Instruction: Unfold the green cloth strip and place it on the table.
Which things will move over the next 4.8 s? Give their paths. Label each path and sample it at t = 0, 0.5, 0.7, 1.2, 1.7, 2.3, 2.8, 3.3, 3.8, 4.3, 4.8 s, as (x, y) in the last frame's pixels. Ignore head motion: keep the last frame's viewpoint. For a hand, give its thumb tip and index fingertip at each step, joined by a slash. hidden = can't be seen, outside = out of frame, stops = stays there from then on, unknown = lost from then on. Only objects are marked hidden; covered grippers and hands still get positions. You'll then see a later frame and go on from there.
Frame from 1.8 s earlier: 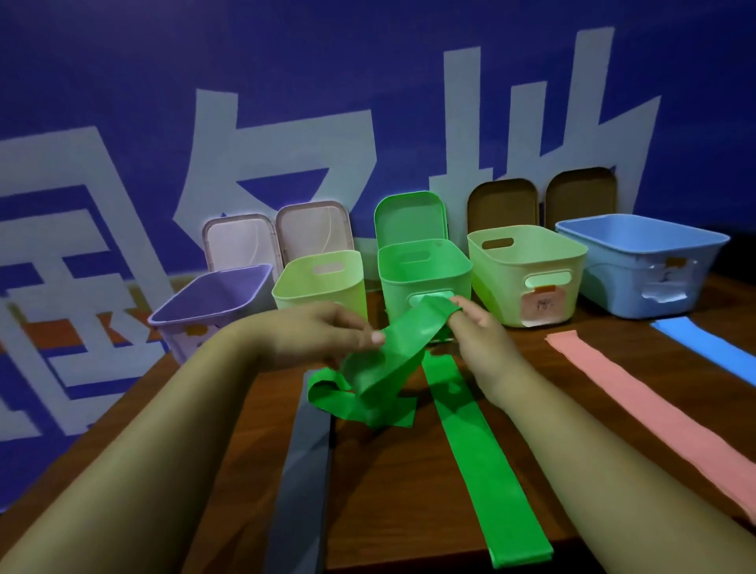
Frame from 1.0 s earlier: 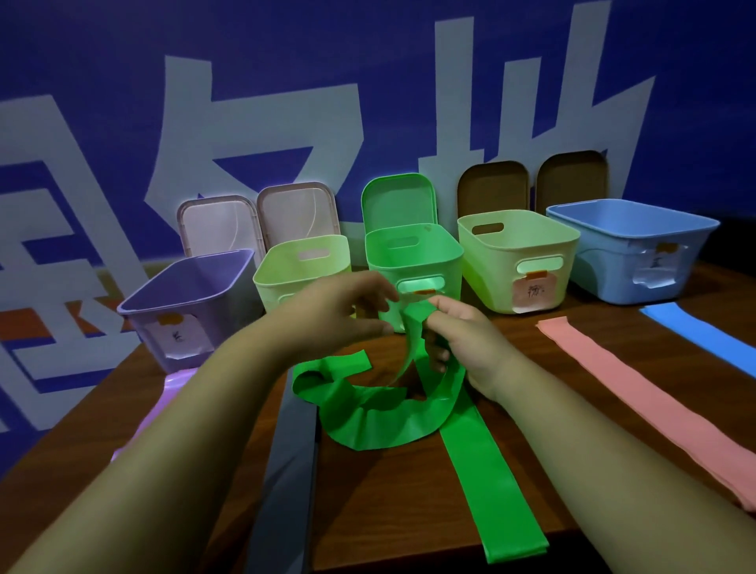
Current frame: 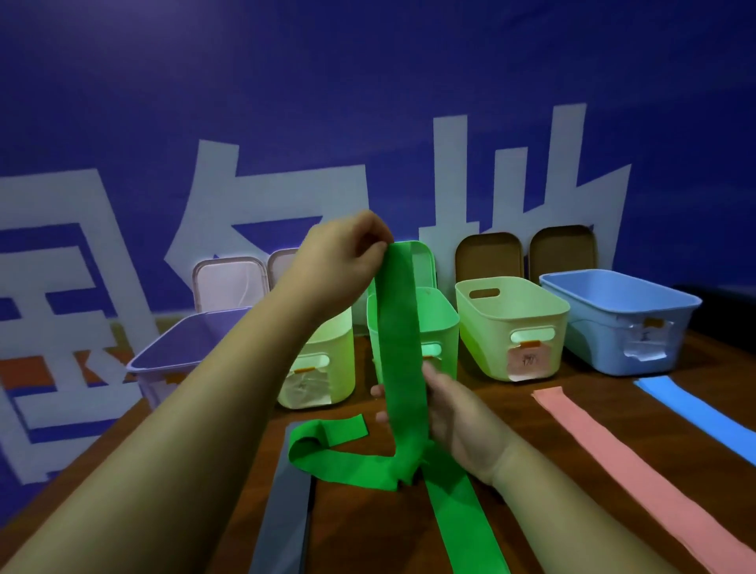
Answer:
green cloth strip: (402, 361) (402, 338) (416, 354) (448, 483) (464, 524) (466, 523) (459, 517) stops
green cloth strip: (325, 456) (325, 456) (325, 456) (325, 456) (325, 456) (325, 456) (325, 456) (325, 456) (324, 450) (333, 436) (330, 430)
left hand: (379, 241)/(389, 240) (357, 214)/(369, 214) (365, 218)/(374, 218) (398, 326)/(405, 323) (411, 388)/(420, 391) (412, 392)/(419, 395) (404, 396)/(408, 399) (346, 433)/(350, 416) (326, 422)/(339, 407) (345, 396)/(355, 376) (333, 379)/(341, 376)
right hand: (421, 368)/(387, 372) (417, 396)/(403, 394) (439, 418)/(418, 419) (472, 547)/(471, 527) outside/(491, 525) outside/(490, 515) (499, 538)/(504, 550) (423, 426)/(434, 453) (379, 405)/(379, 419) (371, 425)/(355, 387) (375, 398)/(369, 394)

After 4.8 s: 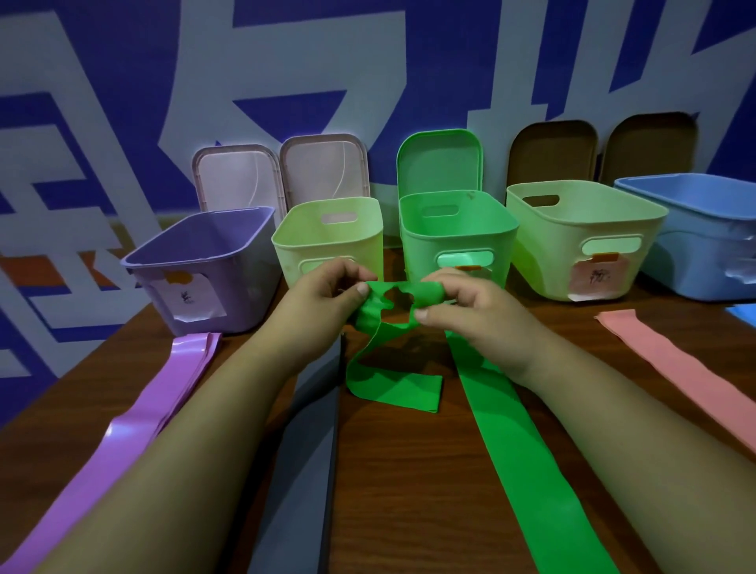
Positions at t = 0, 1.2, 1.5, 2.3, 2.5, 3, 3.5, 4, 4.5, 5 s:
green cloth strip: (380, 337) (410, 368) (404, 371) (424, 377) (401, 340) (441, 199) (446, 176) (434, 193) (400, 185) (394, 216)
left hand: (362, 286)/(372, 283) (348, 302)/(355, 299) (359, 307)/(355, 317) (373, 280)/(376, 289) (377, 215)/(382, 217) (418, 46)/(418, 53) (410, 4)/(412, 20) outside/(385, 13) outside/(338, 12) (307, 78)/(305, 91)
right hand: (416, 309)/(407, 304) (425, 325)/(431, 354) (430, 337)/(424, 345) (418, 327)/(399, 319) (416, 319)/(402, 319) (454, 257)/(434, 269) (456, 269)/(448, 246) (428, 302)/(427, 273) (428, 315)/(425, 301) (451, 310)/(445, 310)

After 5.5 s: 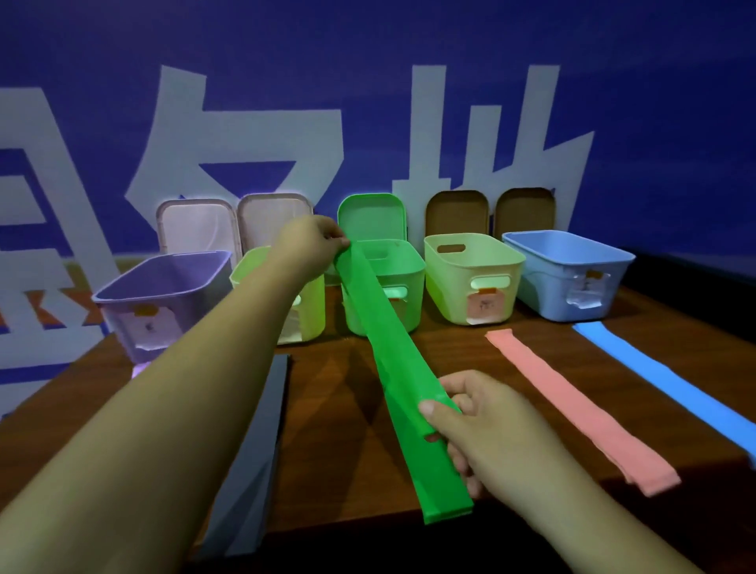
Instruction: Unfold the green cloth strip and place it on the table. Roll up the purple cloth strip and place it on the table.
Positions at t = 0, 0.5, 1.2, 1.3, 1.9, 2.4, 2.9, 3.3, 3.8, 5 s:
green cloth strip: (390, 337) (416, 417) (413, 428) (415, 428) (370, 368) stops
purple cloth strip: (139, 369) (139, 369) (139, 369) (139, 369) (139, 369) (139, 369) (61, 466) (54, 457) (64, 457) (49, 440)
left hand: (346, 239)/(341, 243) (390, 316)/(384, 317) (389, 335)/(383, 339) (390, 336)/(379, 338) (350, 334)/(349, 338) (138, 341)/(145, 347) (136, 367)/(136, 374) (134, 359)/(132, 361) (148, 365)/(141, 368) (144, 383)/(144, 368)
right hand: (422, 398)/(423, 387) (440, 479)/(448, 441) (430, 478)/(447, 441) (437, 468)/(448, 451) (415, 419)/(430, 436) (203, 378)/(213, 399) (184, 370)/(175, 390) (189, 364)/(179, 384) (180, 359)/(172, 377) (162, 348)/(158, 349)

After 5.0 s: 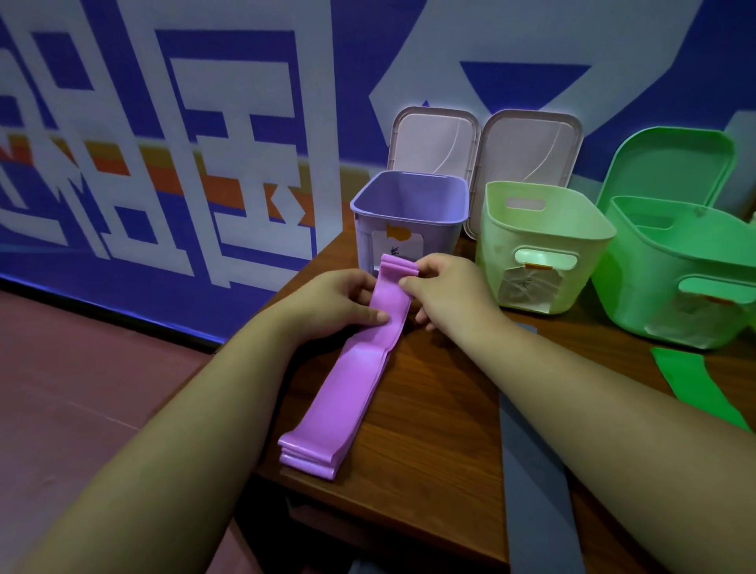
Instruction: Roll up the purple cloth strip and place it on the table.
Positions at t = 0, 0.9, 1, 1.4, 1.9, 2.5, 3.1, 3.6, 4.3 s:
purple cloth strip: (357, 369) (343, 385) (344, 383) (349, 380) (372, 333) (366, 338) (362, 354) stops
left hand: (392, 313)/(389, 296) (359, 327)/(383, 307) (361, 341)/(384, 305) (365, 338)/(382, 299) (376, 326)/(389, 290) (367, 336)/(386, 305) (357, 309)/(366, 302) (347, 373)/(358, 362) (317, 362)/(345, 362)
right hand: (407, 279)/(404, 280) (395, 337)/(371, 344) (396, 326)/(375, 338) (369, 329)/(382, 314) (400, 306)/(391, 282) (390, 335)/(379, 302) (377, 325)/(371, 333) (371, 321)/(366, 306) (369, 334)/(385, 301)

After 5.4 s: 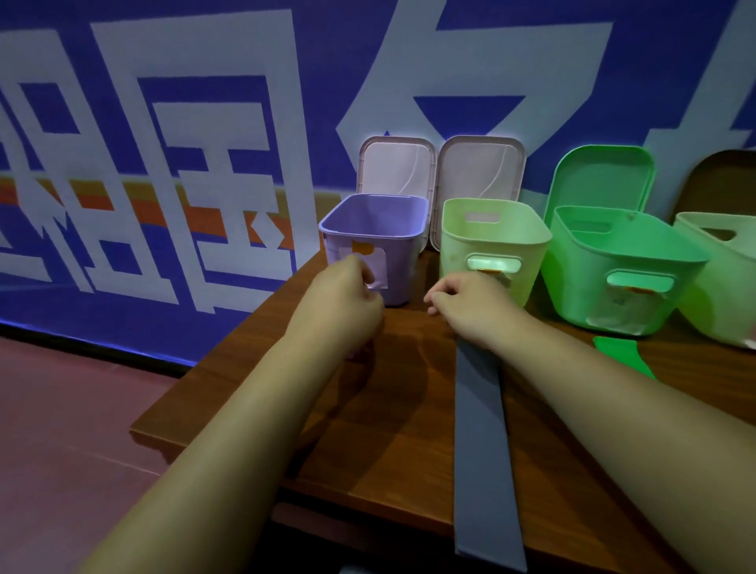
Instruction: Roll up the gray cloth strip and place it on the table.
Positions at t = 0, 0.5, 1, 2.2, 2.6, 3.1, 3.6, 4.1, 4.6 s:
gray cloth strip: (483, 432) (477, 432) (479, 434) (482, 431) (481, 429) (482, 426) (489, 396) (486, 397) (486, 402)
left hand: (370, 289)/(372, 277) (462, 324)/(460, 316) (474, 333)/(461, 304) (473, 318)/(479, 306) (476, 320)/(480, 307) (477, 321)/(476, 304) (482, 345)/(476, 323) (466, 333)/(470, 319) (461, 331)/(476, 326)
right hand: (437, 293)/(425, 304) (483, 334)/(487, 320) (480, 331)/(492, 321) (503, 308)/(494, 315) (503, 307)/(492, 312) (489, 315)/(489, 315) (503, 289)/(503, 288) (491, 335)/(492, 325) (488, 363)/(486, 352)

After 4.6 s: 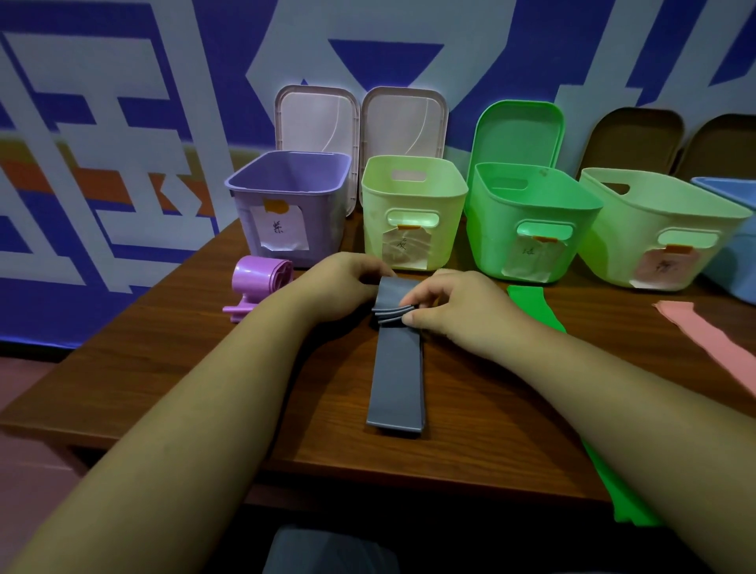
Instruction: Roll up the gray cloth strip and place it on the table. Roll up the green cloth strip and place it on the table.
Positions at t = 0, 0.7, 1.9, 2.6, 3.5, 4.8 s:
green cloth strip: (540, 310) (540, 310) (540, 310) (540, 310) (540, 310) (564, 391)
gray cloth strip: (398, 353) (398, 355) (404, 315) (402, 335) (406, 297) (398, 289)
left hand: (381, 289)/(396, 282) (400, 284)/(401, 285) (393, 297)/(399, 269) (375, 299)/(392, 295) (401, 265)/(385, 253) (524, 299)/(507, 289)
right hand: (404, 316)/(402, 306) (406, 308)/(406, 319) (411, 286)/(417, 259) (425, 356)/(413, 321) (406, 270)/(419, 268) (555, 293)/(554, 298)

